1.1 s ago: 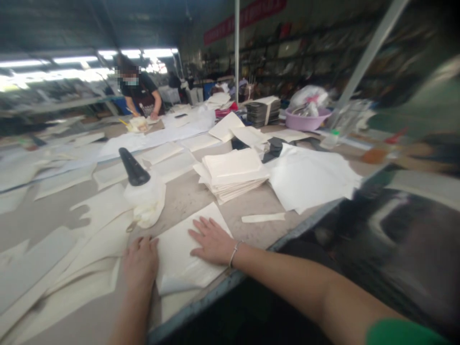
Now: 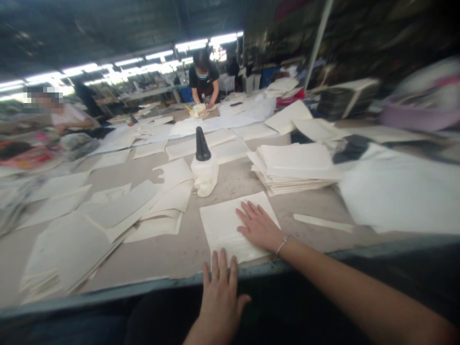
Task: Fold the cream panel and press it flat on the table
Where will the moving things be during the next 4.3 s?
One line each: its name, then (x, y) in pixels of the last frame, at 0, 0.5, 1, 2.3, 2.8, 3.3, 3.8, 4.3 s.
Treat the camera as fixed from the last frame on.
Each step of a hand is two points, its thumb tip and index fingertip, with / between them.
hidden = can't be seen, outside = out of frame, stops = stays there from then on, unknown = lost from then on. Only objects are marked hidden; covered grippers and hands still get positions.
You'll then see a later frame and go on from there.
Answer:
left hand: (242, 292)/(236, 258) (240, 291)/(241, 261) (234, 284)/(240, 260) (235, 219)/(226, 205) (226, 215)/(223, 203) (228, 213)/(222, 201) (232, 216)/(227, 202) (251, 290)/(253, 259)
right hand: (239, 228)/(237, 210) (204, 244)/(200, 225) (240, 209)/(247, 192) (238, 218)/(240, 201) (229, 224)/(231, 207) (243, 202)/(254, 189) (245, 241)/(244, 215) (251, 235)/(246, 215)

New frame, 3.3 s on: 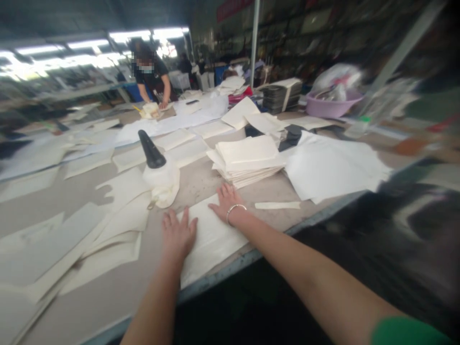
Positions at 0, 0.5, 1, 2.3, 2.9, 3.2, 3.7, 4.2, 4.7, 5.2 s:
left hand: (194, 220)/(186, 208) (198, 223)/(191, 209) (225, 295)/(223, 263) (231, 299)/(225, 268) (212, 230)/(210, 215) (229, 231)/(233, 216) (255, 260)/(262, 242) (190, 236)/(195, 227) (200, 233)/(189, 219) (190, 235)/(179, 221)
right hand: (208, 205)/(217, 189) (213, 246)/(210, 218) (218, 237)/(211, 218) (210, 238)/(210, 214) (234, 224)/(226, 209) (239, 211)/(225, 197) (236, 211)/(223, 202) (199, 242)/(195, 221) (211, 213)/(218, 193) (204, 234)/(212, 211)

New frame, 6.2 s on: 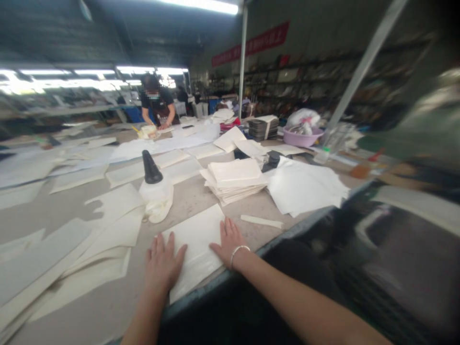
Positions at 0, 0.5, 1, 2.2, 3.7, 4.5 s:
cream panel: (198, 249) (199, 251) (191, 235) (198, 248) (192, 251) (194, 250)
left hand: (181, 247)/(170, 235) (157, 247)/(154, 243) (152, 241)/(155, 239) (144, 243)/(148, 235) unknown
right hand: (210, 245)/(222, 223) (221, 228)/(225, 222) (221, 211)/(219, 212) (229, 209)/(228, 214) (230, 205)/(228, 212) (215, 215)/(219, 197)

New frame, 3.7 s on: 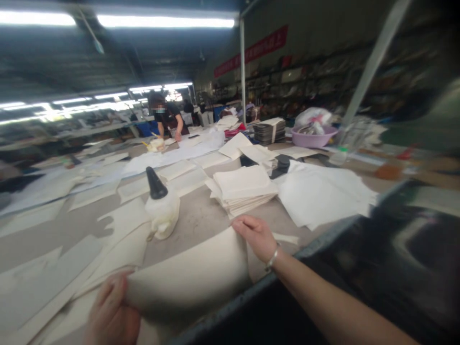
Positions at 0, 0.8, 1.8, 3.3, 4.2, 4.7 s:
cream panel: (193, 280) (200, 271) (206, 268) (206, 269) (207, 273) (205, 273)
right hand: (233, 223)/(233, 231) (221, 230)/(225, 209) (213, 339)/(201, 291) (221, 267)/(215, 247) (196, 275)/(196, 249) (204, 248)/(211, 228)

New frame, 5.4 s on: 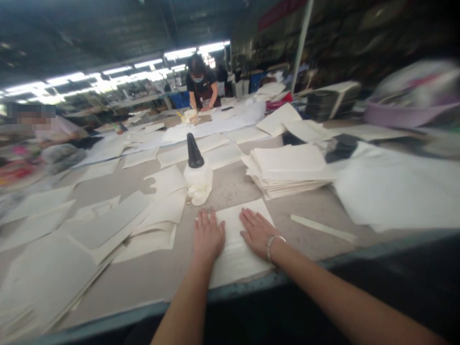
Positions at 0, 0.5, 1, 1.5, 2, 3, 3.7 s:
left hand: (220, 223)/(211, 211) (215, 218)/(206, 208) (215, 217)/(205, 208) (222, 226)/(215, 213) (226, 263)/(216, 241) (227, 264)/(216, 241) (233, 250)/(225, 232)
right hand: (242, 231)/(240, 214) (224, 233)/(223, 213) (233, 219)/(239, 203) (244, 230)/(248, 208) (240, 238)/(243, 217) (238, 248)/(238, 222) (306, 223)/(306, 216)

